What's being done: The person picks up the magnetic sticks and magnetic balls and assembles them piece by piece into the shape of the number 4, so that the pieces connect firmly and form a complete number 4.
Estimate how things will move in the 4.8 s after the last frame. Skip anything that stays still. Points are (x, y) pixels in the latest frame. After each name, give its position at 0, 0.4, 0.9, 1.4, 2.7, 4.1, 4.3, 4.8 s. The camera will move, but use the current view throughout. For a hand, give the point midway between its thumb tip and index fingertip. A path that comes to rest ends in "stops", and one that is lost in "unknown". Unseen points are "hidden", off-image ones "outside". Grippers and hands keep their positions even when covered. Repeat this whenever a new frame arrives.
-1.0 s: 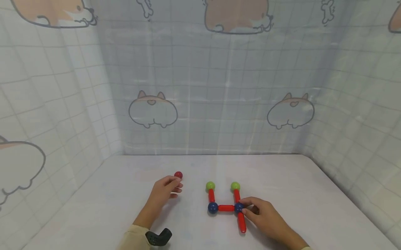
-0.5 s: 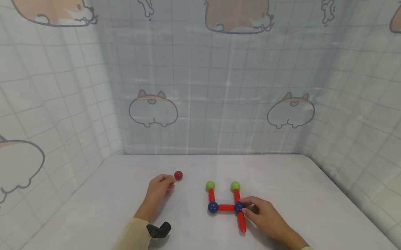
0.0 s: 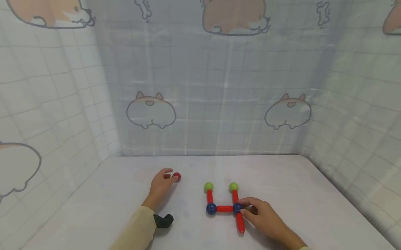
red magnetic ball: (177, 176) (177, 176) (177, 175) (179, 179) (194, 192) (229, 223) (231, 225) (236, 231)
left hand: (168, 176) (171, 176) (170, 175) (173, 178) (187, 190) (227, 225) (228, 228) (235, 235)

